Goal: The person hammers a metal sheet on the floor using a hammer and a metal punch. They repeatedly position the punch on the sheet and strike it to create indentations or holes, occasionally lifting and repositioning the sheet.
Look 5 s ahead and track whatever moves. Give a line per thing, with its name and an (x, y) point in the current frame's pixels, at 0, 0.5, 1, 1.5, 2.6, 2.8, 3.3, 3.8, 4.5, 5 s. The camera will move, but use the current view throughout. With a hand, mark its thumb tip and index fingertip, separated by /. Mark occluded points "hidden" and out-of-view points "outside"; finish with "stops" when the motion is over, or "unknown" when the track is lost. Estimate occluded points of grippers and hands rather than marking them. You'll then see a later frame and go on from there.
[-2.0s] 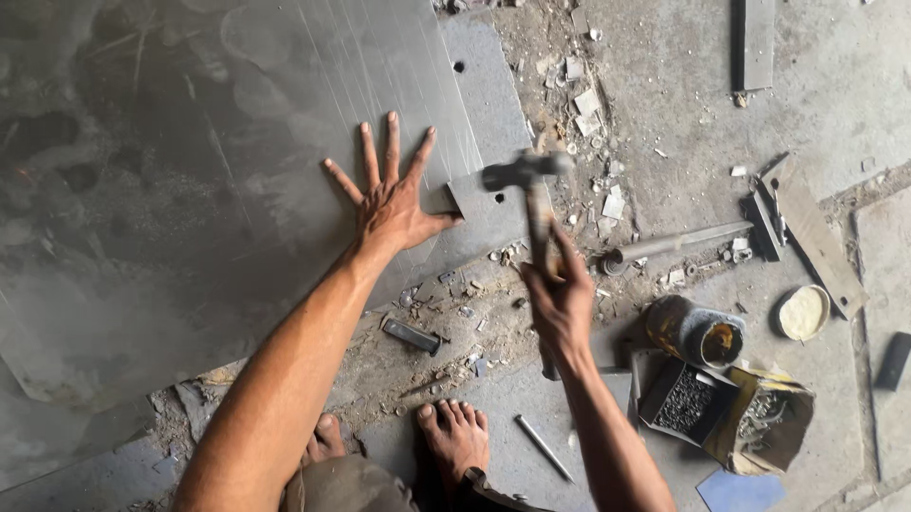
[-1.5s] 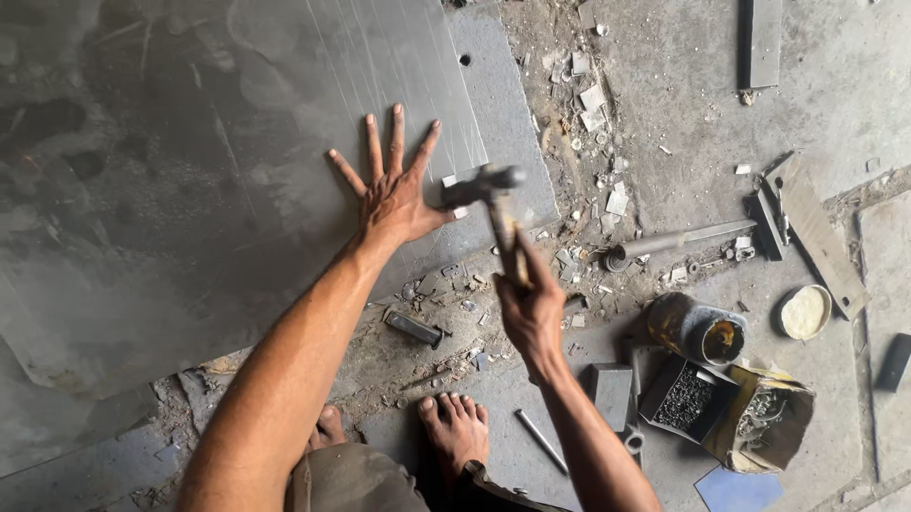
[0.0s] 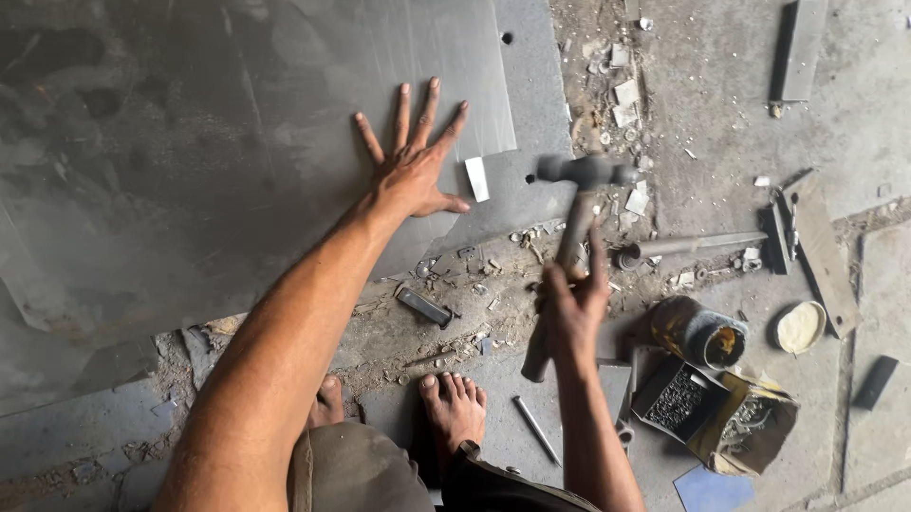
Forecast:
ball-peen hammer with wooden handle: (572, 239) (521, 249) (531, 226) (527, 213) (519, 239) (519, 239) (513, 220) (512, 211) (519, 231) (520, 244)
right hand: (548, 267)/(595, 228) (509, 276)/(542, 246) (520, 257)/(551, 211) (514, 244)/(544, 196) (514, 282)/(534, 243) (514, 274)/(532, 234) (507, 254)/(529, 211) (508, 249)/(527, 203) (513, 265)/(531, 226) (517, 285)/(538, 243)

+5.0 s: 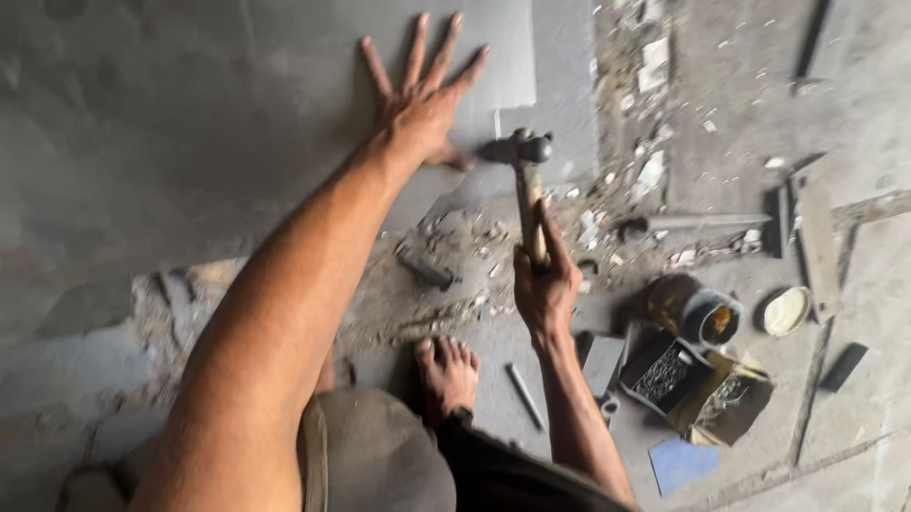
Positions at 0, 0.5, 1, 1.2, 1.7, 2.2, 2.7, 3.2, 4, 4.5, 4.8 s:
ball-peen hammer with wooden handle: (531, 209) (538, 188) (526, 159) (514, 160) (511, 209) (533, 215) (535, 192) (562, 149) (558, 168) (539, 179) (547, 248)
left hand: (470, 185)/(482, 50) (466, 184)/(479, 47) (468, 189)/(481, 55) (463, 187)/(483, 58) (453, 189)/(483, 54) (456, 191)/(477, 50) (455, 191)/(476, 51) (456, 194)/(476, 59) (454, 188)/(477, 58) (453, 190)/(472, 58) (425, 199)/(433, 124)
right hand: (524, 253)/(551, 210) (533, 228)/(557, 175) (530, 213)/(544, 154) (516, 212)/(531, 155) (508, 252)/(528, 205) (528, 255)/(552, 209) (527, 235)/(554, 182) (550, 209)/(584, 147) (544, 210)/(568, 182) (527, 227)/(556, 199) (533, 293)/(559, 268)

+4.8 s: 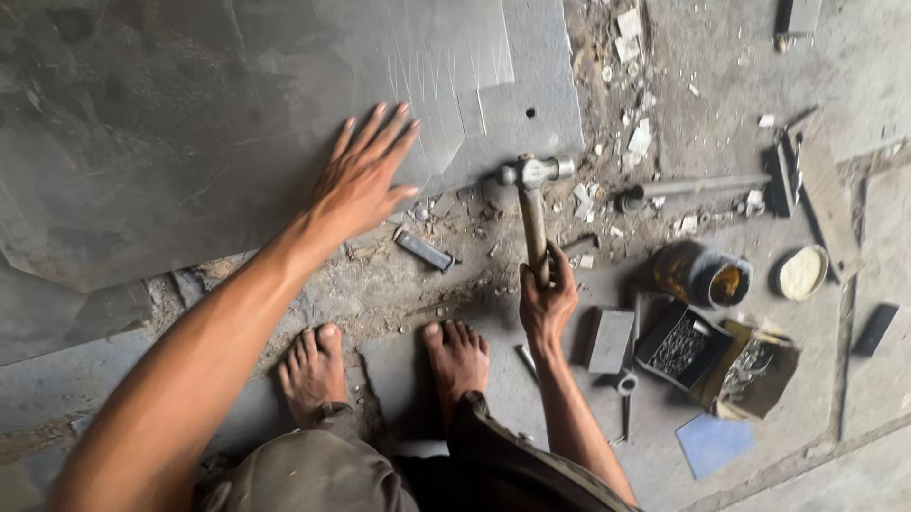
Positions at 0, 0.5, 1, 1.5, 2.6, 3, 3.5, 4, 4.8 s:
ball-peen hammer with wooden handle: (535, 228) (525, 257) (530, 271) stops
large gray metal sheet with notched corner: (242, 121) (242, 121) (242, 121) (242, 121) (242, 121) (242, 121) (188, 109) (185, 107) (203, 128)
slim steel punch: (528, 361) (532, 377) (536, 390) (331, 314) (342, 310) (333, 313) (317, 315) (319, 305) (315, 306)
left hand: (414, 192)/(413, 123) (357, 332)/(360, 313) (369, 350)/(373, 334) (352, 308)/(360, 303) (337, 327)/(341, 305) (277, 260)/(313, 264) (271, 261)/(283, 270) (272, 258)/(290, 274) (342, 305)/(333, 316)
right hand: (528, 272)/(550, 246) (526, 331)/(530, 324) (537, 397)/(545, 389) (510, 304)/(514, 295) (684, 362)/(691, 367) (528, 287)/(535, 298) (474, 182)/(479, 168) (476, 172)/(476, 161) (546, 324)/(553, 318)

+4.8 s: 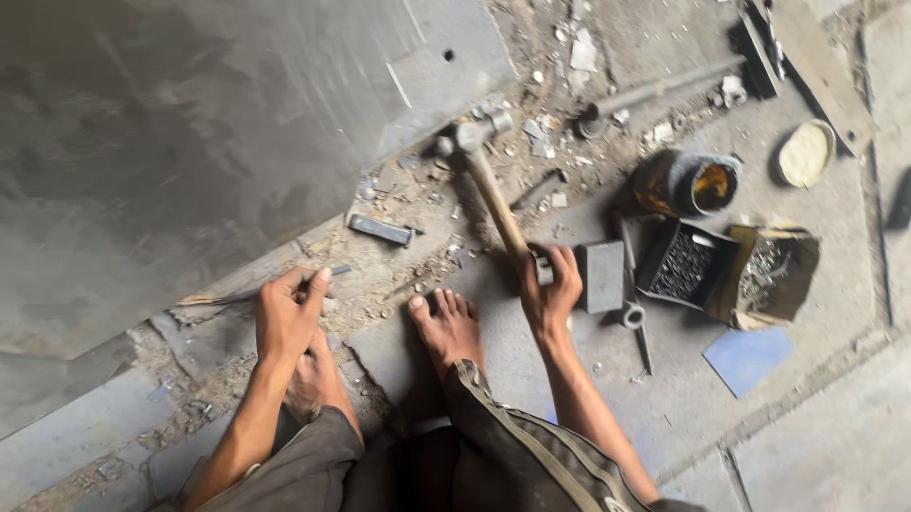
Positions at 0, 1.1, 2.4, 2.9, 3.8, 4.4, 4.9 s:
ball-peen hammer with wooden handle: (497, 199) (480, 238) (484, 192) (419, 175) (495, 154) (458, 158) (465, 176)
slim steel punch: (302, 282) (322, 274) stops
small hollow metal socket: hidden (461, 168) (376, 125) (379, 116) (383, 102) (363, 79) (370, 88)
left hand: (325, 275)/(322, 288) (303, 253)/(287, 218) (301, 252)/(287, 215) (320, 207)/(310, 171) (392, 116)/(387, 93) (368, 93)/(364, 75) (375, 99)/(366, 81)
right hand: (527, 251)/(533, 243) (437, 163)/(442, 142) (489, 235)/(499, 188) (420, 200)/(425, 154) (471, 214)/(477, 188) (462, 202)/(473, 209) (458, 212)/(467, 225)

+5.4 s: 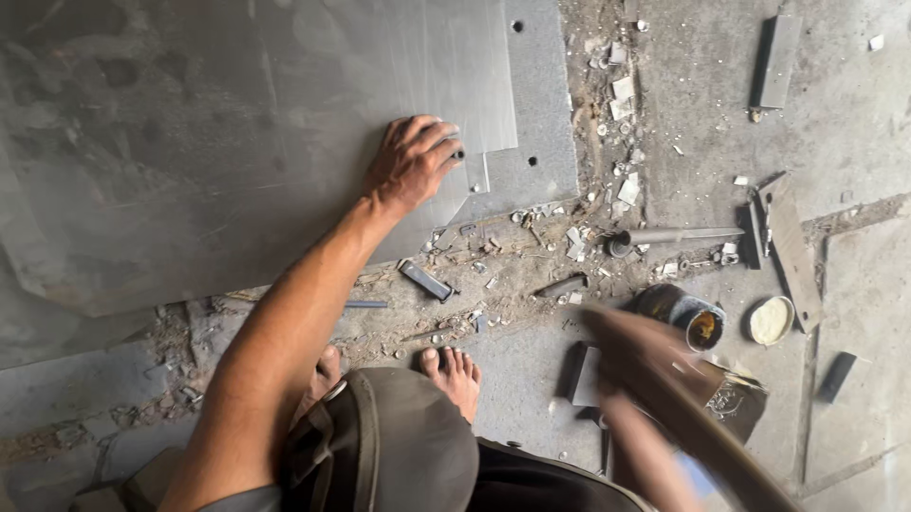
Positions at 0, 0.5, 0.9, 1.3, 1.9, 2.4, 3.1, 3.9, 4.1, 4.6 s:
ball-peen hammer with wooden handle: (683, 415) (530, 301) (546, 350) (559, 352) (540, 354) (540, 354) (535, 297) (743, 321) (453, 189) (436, 183)
large gray metal sheet with notched corner: (249, 142) (249, 142) (249, 142) (249, 142) (226, 55) (206, 37) (183, 31) (163, 49) stops
slim steel punch: (362, 303) (352, 302) (344, 302) (335, 301) (205, 215) (191, 199) (257, 136) (362, 131) (358, 140) hidden
small hollow metal socket: (458, 154) (445, 229) (436, 283) stops
left hand: (451, 163)/(452, 147) (448, 266)/(460, 250) unknown
right hand: (523, 305)/(527, 307) (530, 346)/(541, 350) (532, 358)/(550, 347) (531, 311)/(536, 302) (452, 151)/(447, 159) (433, 123)/(440, 118) (523, 288)/(542, 283) (575, 300)/(575, 295) (507, 278)/(522, 268) (482, 263)/(502, 254)

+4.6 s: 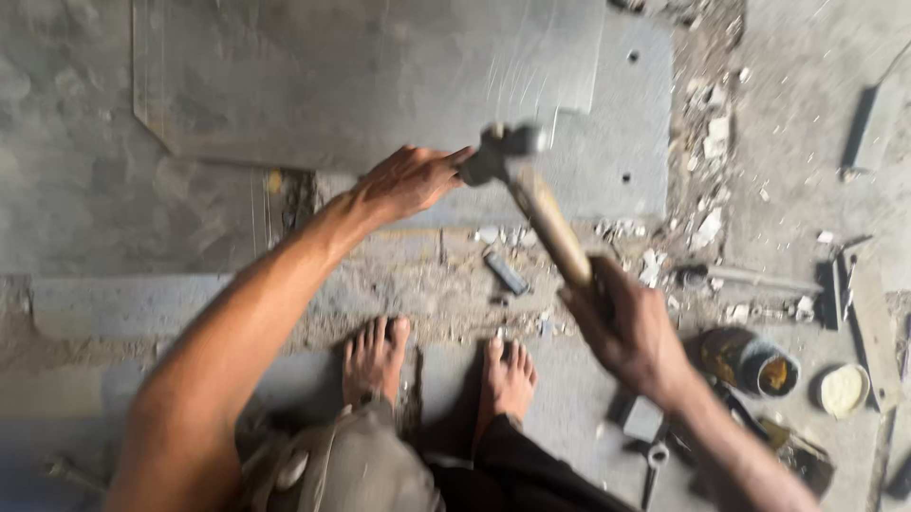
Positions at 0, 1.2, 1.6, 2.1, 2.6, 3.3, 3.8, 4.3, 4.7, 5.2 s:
ball-peen hammer with wooden handle: (548, 220) (514, 208) (534, 233) (564, 267) (564, 267) (551, 233) (553, 223) (728, 278) (758, 292) (572, 257)
large gray metal sheet with notched corner: (363, 82) (363, 82) (363, 82) (392, 93) (437, 96) stops
slim steel punch: hidden (439, 119) (379, 136) (278, 207) (347, 222) (367, 152) (375, 151) (476, 144) (469, 155) (415, 191)
left hand: (463, 174)/(463, 176) (455, 123)/(447, 113) (384, 133)/(369, 116) (300, 170)/(284, 182) (367, 184)/(352, 207) (362, 140)/(335, 123) (373, 142)/(322, 135) (462, 148)/(458, 158) (467, 161)/(465, 164) (439, 193)/(444, 191)
right hand: (576, 296)/(592, 291) (521, 255)/(535, 234) (530, 267)/(542, 256) (553, 303)/(568, 293) (553, 302)/(567, 293) (547, 274)/(559, 271) (548, 263)/(557, 265) (629, 338)/(647, 298) (630, 337)/(653, 279) (568, 314)/(583, 282)

